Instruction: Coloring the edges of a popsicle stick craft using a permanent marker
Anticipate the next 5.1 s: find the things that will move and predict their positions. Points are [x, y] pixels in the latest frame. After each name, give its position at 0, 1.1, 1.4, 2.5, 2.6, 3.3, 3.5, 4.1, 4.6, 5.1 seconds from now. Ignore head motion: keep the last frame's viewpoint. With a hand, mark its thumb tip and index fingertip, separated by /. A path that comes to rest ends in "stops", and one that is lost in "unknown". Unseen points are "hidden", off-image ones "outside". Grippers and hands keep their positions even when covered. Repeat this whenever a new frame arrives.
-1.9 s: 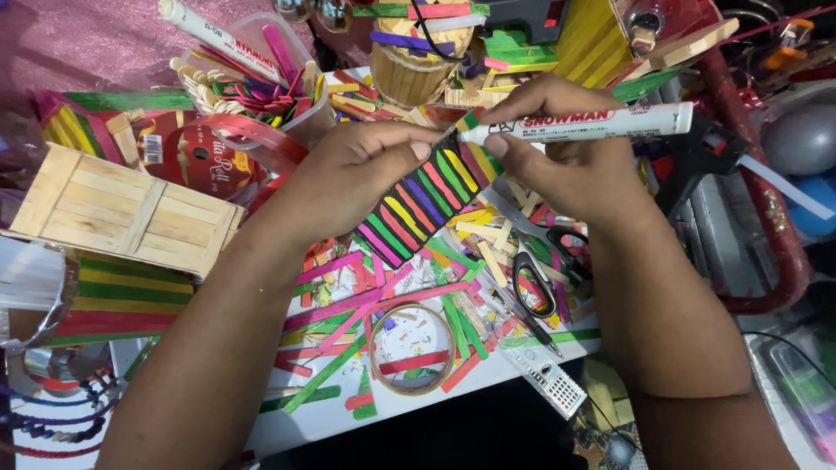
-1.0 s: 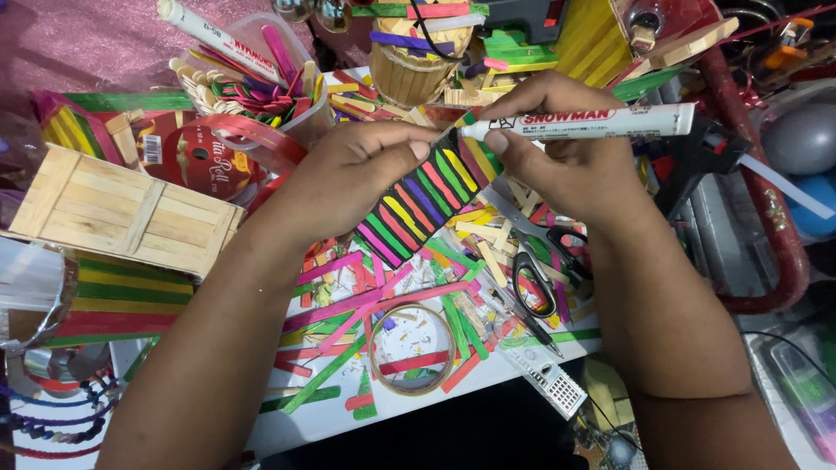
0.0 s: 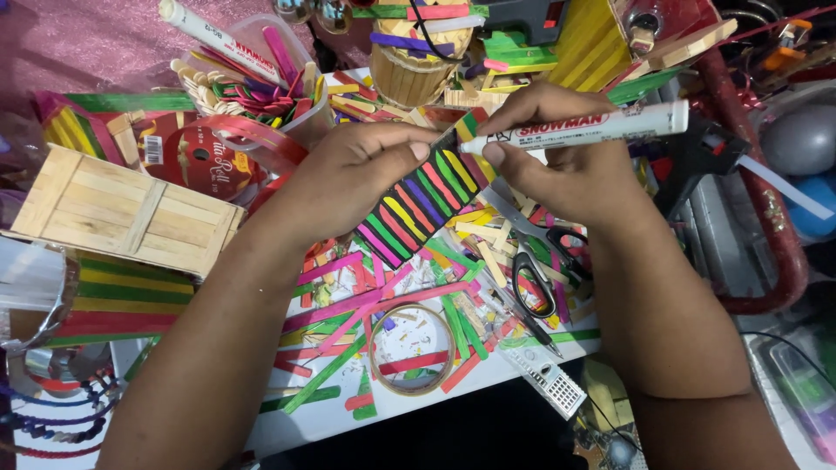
right hand: [486, 143]/[484, 134] [489, 149]/[492, 142] [491, 151]/[491, 146] [496, 157]/[492, 153] [498, 161]/[494, 157] [497, 164]/[494, 158] [500, 171]/[499, 169] [498, 173]/[499, 173] stops

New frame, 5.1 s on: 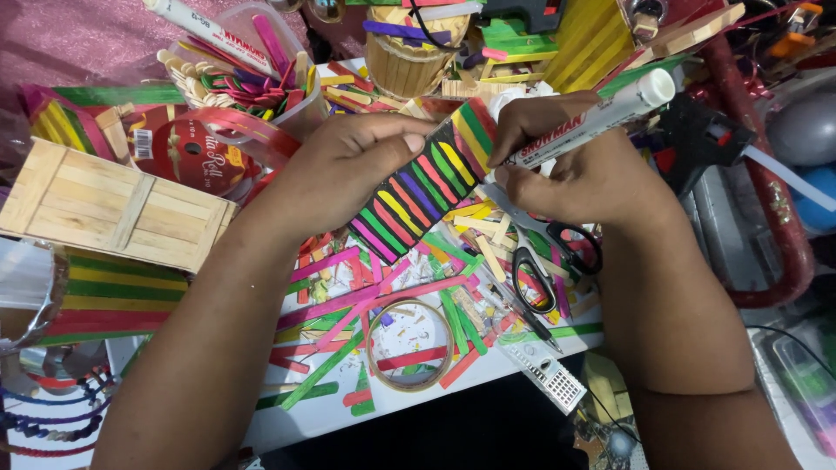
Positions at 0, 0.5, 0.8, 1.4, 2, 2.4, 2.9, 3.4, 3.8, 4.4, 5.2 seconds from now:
white Snowman permanent marker: [580, 131] [585, 124] [584, 125] [589, 116] stops
right hand: [499, 172]/[497, 168] [502, 164]/[504, 163] [505, 165]/[502, 164] [502, 152]/[502, 150] [503, 163]/[504, 160] [493, 136]/[497, 134] [496, 122]/[496, 114] [493, 128]/[494, 122] [494, 129]/[494, 124] [495, 135]/[497, 132] [498, 140]/[496, 139]

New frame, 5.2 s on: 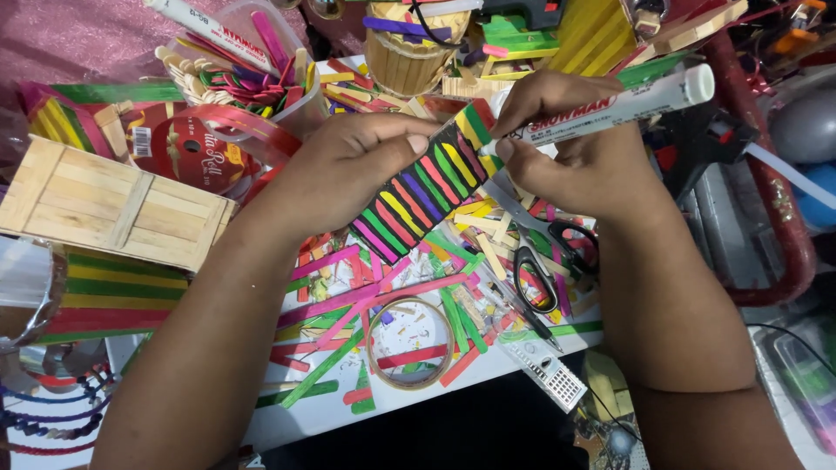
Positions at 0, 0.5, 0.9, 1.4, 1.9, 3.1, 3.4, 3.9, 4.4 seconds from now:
right hand: [499, 138]/[498, 136] [493, 134]/[495, 129] [495, 134]/[495, 131] [495, 136]/[495, 131] [497, 140]/[499, 135] [503, 138]/[505, 136] [500, 134]/[501, 131] [497, 126]/[494, 111] [495, 122]/[491, 108]

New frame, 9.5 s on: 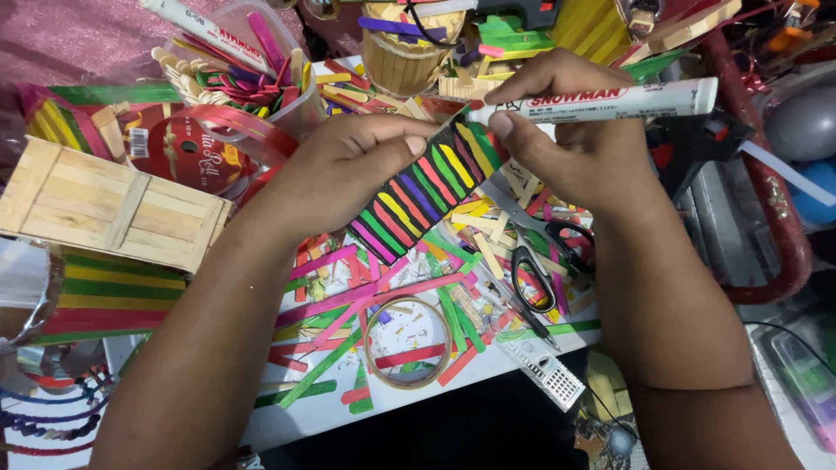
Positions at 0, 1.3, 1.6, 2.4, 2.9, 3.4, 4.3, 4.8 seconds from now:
white Snowman permanent marker: [592, 104] [590, 103] [591, 104] [596, 103] [597, 104] [597, 103] [591, 133] [603, 99]
right hand: [494, 112]/[495, 106] [492, 114]/[494, 105] [496, 110]/[494, 104] [499, 120]/[499, 118] [500, 117]/[499, 113] [500, 120]/[500, 117] [502, 205]/[488, 205] [510, 126]/[503, 122]

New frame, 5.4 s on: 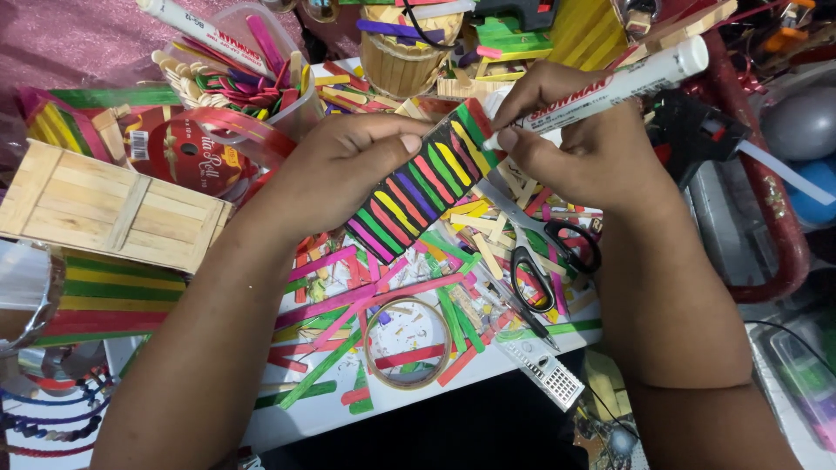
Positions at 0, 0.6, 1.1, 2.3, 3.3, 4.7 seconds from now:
white Snowman permanent marker: [596, 98] [594, 103] [594, 104] [588, 112] stops
right hand: [507, 130]/[500, 130] [503, 134]/[500, 139] [501, 134]/[499, 140] [504, 145]/[504, 146] [502, 155]/[500, 155] [494, 143]/[494, 147]

